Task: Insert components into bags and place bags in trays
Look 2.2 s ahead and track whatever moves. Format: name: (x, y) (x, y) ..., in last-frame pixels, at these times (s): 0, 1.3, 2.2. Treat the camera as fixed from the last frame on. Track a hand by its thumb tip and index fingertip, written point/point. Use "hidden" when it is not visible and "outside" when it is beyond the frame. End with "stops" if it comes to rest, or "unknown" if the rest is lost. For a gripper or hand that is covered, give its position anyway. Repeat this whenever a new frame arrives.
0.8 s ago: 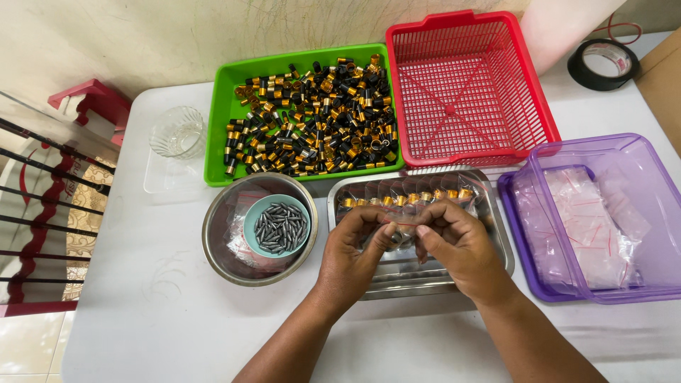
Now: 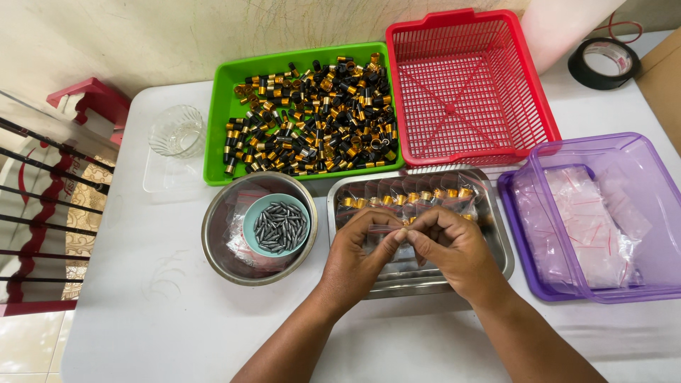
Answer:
left hand: (405, 230)/(402, 229) (404, 234)/(401, 236) (408, 246)/(405, 246)
right hand: (409, 236)/(408, 235) (408, 242)/(396, 252) (413, 248)/(402, 259)

